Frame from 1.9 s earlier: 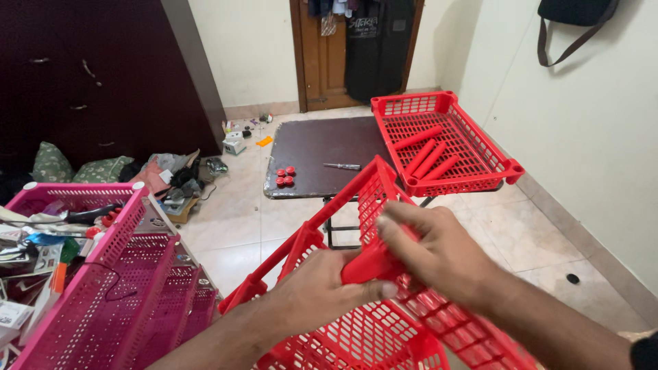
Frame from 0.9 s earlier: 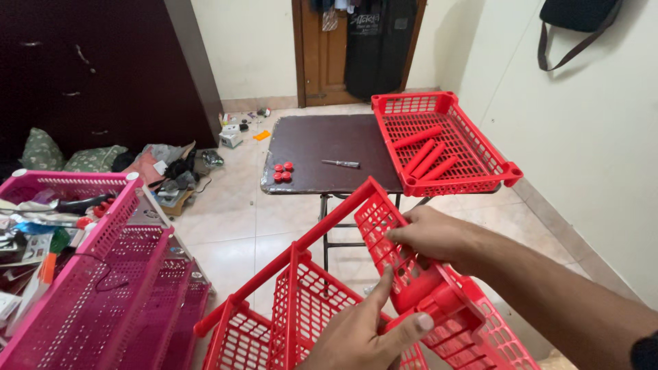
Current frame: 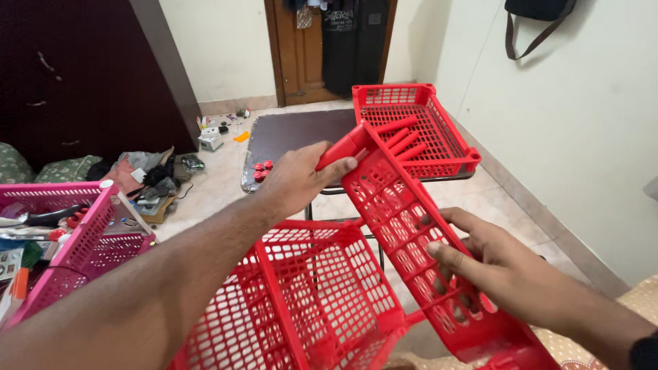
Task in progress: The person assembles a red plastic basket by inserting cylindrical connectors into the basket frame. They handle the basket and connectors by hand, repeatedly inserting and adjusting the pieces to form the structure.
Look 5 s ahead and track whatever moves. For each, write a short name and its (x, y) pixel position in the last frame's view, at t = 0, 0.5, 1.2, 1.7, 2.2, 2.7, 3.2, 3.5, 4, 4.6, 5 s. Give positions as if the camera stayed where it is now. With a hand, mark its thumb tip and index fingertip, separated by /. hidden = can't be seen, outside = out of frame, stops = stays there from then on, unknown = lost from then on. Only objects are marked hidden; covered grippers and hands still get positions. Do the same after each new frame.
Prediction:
red tiered basket rack with posts: (293, 303) (292, 308) (290, 304) (287, 298) (300, 301) (317, 301) (335, 305) (394, 266) (473, 301) (443, 316) (446, 312)
empty red basket tray: (432, 252) (447, 281) (444, 282) (441, 284) (451, 289) (485, 288) (535, 306) (608, 345) (649, 319) (653, 326) (629, 332)
left hand: (354, 162)/(326, 170) (401, 211)/(367, 192) (390, 213)/(377, 206) (394, 218)/(375, 216) (403, 231)/(373, 231) (415, 230)/(385, 228) (483, 280)/(455, 251) (544, 348)/(512, 300) outside/(516, 345) (534, 158)/(500, 162) (529, 166)/(488, 182)
right hand: (430, 244)/(424, 228) (390, 168)/(398, 175) (383, 157)/(388, 178) (390, 163)/(388, 182) (414, 163)/(416, 184) (449, 161)/(443, 169) (484, 193)/(478, 210) (553, 224)/(544, 244) (608, 293)/(583, 276) outside outside

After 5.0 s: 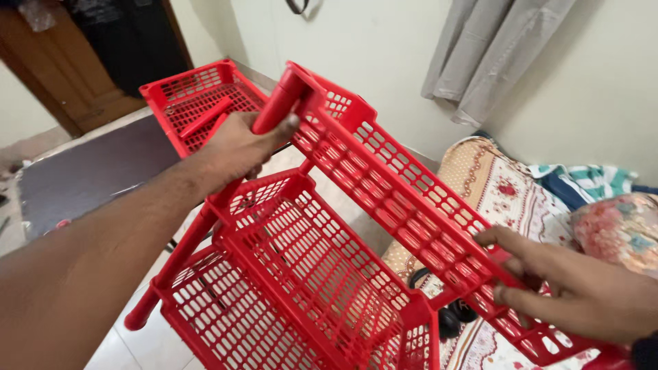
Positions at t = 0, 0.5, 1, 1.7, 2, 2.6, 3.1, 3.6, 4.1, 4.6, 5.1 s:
red tiered basket rack with posts: (298, 277) (234, 332) outside outside outside outside outside outside outside outside outside
empty red basket tray: (411, 211) (366, 261) (306, 275) (230, 284) (197, 295) (188, 306) (185, 301) (196, 301) (191, 299) (176, 300) (170, 305)
left hand: (297, 122)/(281, 146) (309, 219)/(278, 215) (263, 263)/(235, 243) (203, 293)/(165, 294) (156, 305)/(147, 335) (137, 342)/(160, 332) (147, 340)/(157, 336) (178, 355)/(140, 321) (200, 353)/(182, 331) (199, 345)/(182, 316) (192, 349)/(168, 320)
right hand: (496, 296)/(475, 246) (294, 189)/(305, 139) (226, 197)/(237, 214) (162, 228)/(171, 229) (133, 243)/(153, 241) (124, 271)/(143, 276) (139, 270)/(150, 272) (161, 292)/(158, 267) (191, 289)/(180, 246) (185, 283)/(171, 250) (177, 285)/(163, 249)

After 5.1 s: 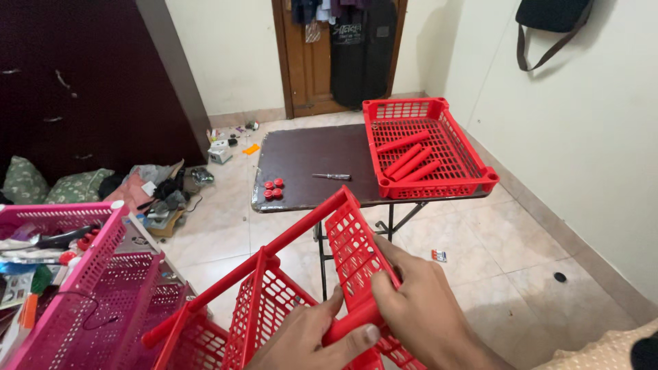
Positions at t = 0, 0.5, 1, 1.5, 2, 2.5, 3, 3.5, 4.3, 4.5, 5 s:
red tiered basket rack with posts: (257, 319) (254, 328) (267, 336) (282, 335) (302, 325) (305, 319) (292, 336) (295, 332) (298, 334) (292, 336) (298, 333)
empty red basket tray: (365, 283) (371, 290) (382, 291) (397, 305) (412, 282) (400, 279) (406, 318) (404, 314) (407, 319) (398, 318) (406, 319)
left hand: (372, 331)/(346, 290) (362, 350)/(344, 299) (374, 359)/(349, 304) outside/(361, 329) (324, 262)/(308, 229) (348, 210)/(340, 215) (369, 250)/(345, 237) (360, 238)/(344, 225) (375, 245)/(365, 233) (371, 253)/(362, 237) (375, 257)/(355, 257)
right hand: (382, 272)/(374, 235) (389, 270)/(385, 244) (368, 289)/(377, 250) (381, 264)/(376, 266) (388, 258)/(393, 246) (388, 285)/(399, 261) (343, 214)/(357, 220) (348, 201)/(354, 213) (358, 209)/(362, 225) (361, 209)/(362, 213) (365, 219)/(365, 228)

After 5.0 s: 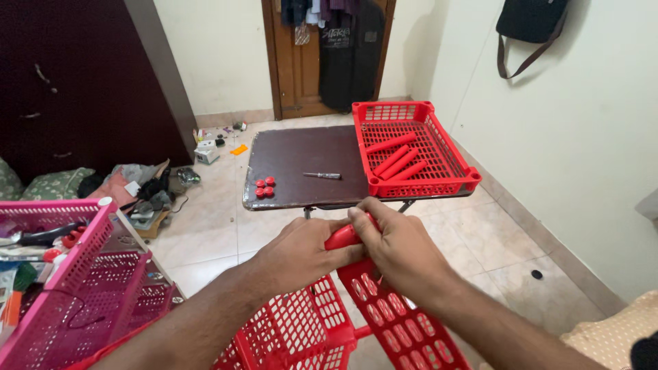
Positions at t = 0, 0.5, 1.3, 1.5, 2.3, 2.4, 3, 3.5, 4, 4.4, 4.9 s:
red tiered basket rack with posts: (288, 329) (286, 323) (293, 319) (281, 319) (291, 335) (301, 331) (350, 330) (311, 331) (290, 351) (291, 346) (296, 354)
empty red basket tray: (396, 313) (394, 307) (401, 306) (404, 300) (451, 326) (452, 330) (496, 343) (406, 331) (348, 302) (351, 310) (337, 333)
left hand: (366, 253)/(345, 253) (363, 256)/(350, 252) (373, 260)/(359, 253) (362, 262)/(355, 243) (311, 287)/(303, 296) (326, 281)/(318, 289) (336, 304)/(333, 295) (270, 310)/(265, 312) (233, 324)/(231, 323) (214, 344)/(210, 337) outside/(207, 365)
right hand: (357, 215)/(356, 224) (359, 213)/(356, 224) (368, 219)/(366, 225) (381, 220)/(376, 218) (489, 241)/(476, 260) (482, 245)/(467, 263) (530, 249)/(514, 258) (404, 286)/(406, 285) (349, 265)/(353, 265) (361, 268)/(364, 270) (348, 297)/(351, 294)

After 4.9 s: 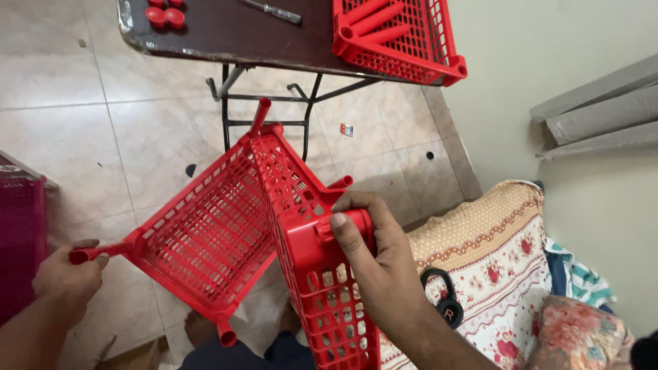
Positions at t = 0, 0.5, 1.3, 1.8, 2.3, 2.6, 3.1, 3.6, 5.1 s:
red tiered basket rack with posts: (218, 228) (217, 234) (221, 236) (226, 227) (254, 186) stops
empty red basket tray: (319, 262) (315, 256) (312, 250) (342, 253) (402, 280) (375, 285) (69, 257) (227, 2) outside
red basket tray holding tubes: (394, 33) (394, 33) (394, 33) (394, 33) (394, 33) (394, 33) (394, 33) (394, 33) outside
left hand: (106, 259)/(94, 245) (113, 263)/(100, 251) (130, 252)/(104, 218) (187, 234)/(148, 219) (286, 233)/(275, 244) (226, 279)/(221, 281) outside outside outside
right hand: (339, 220)/(334, 208) (338, 217)/(332, 209) (334, 216)/(330, 207) (379, 197)/(371, 191) outside outside (466, 199)/(450, 161) (474, 57)/(473, 41) (433, 14)/(427, 11)

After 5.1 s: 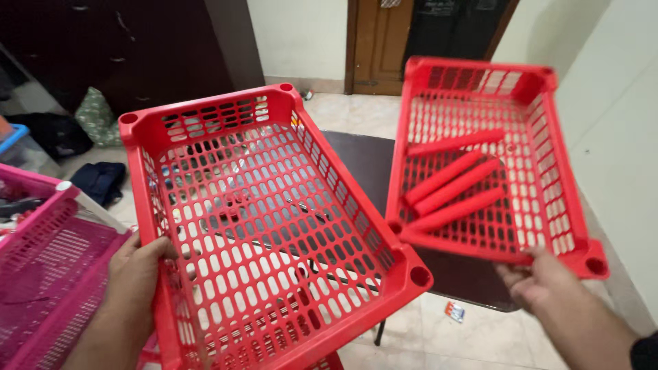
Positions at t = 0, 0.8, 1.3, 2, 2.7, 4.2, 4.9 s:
empty red basket tray: (272, 236) (432, 212) (452, 196) (469, 198) (445, 210) (394, 207) (398, 191)
red basket tray holding tubes: (483, 164) (476, 151) (459, 167) (469, 184) (478, 170) (510, 151) (482, 167)
left hand: (172, 251)/(175, 231) (380, 192)/(377, 174) (408, 187)/(400, 171) (405, 185)/(411, 189) (419, 229)/(409, 225) (340, 222)/(333, 218) (363, 196)/(333, 195)
right hand: (526, 246)/(517, 239) (592, 204)/(575, 212) (594, 201)/(585, 211) (597, 222)/(584, 237) (610, 219)/(600, 229) (613, 218)/(601, 221) (590, 220)/(574, 232)

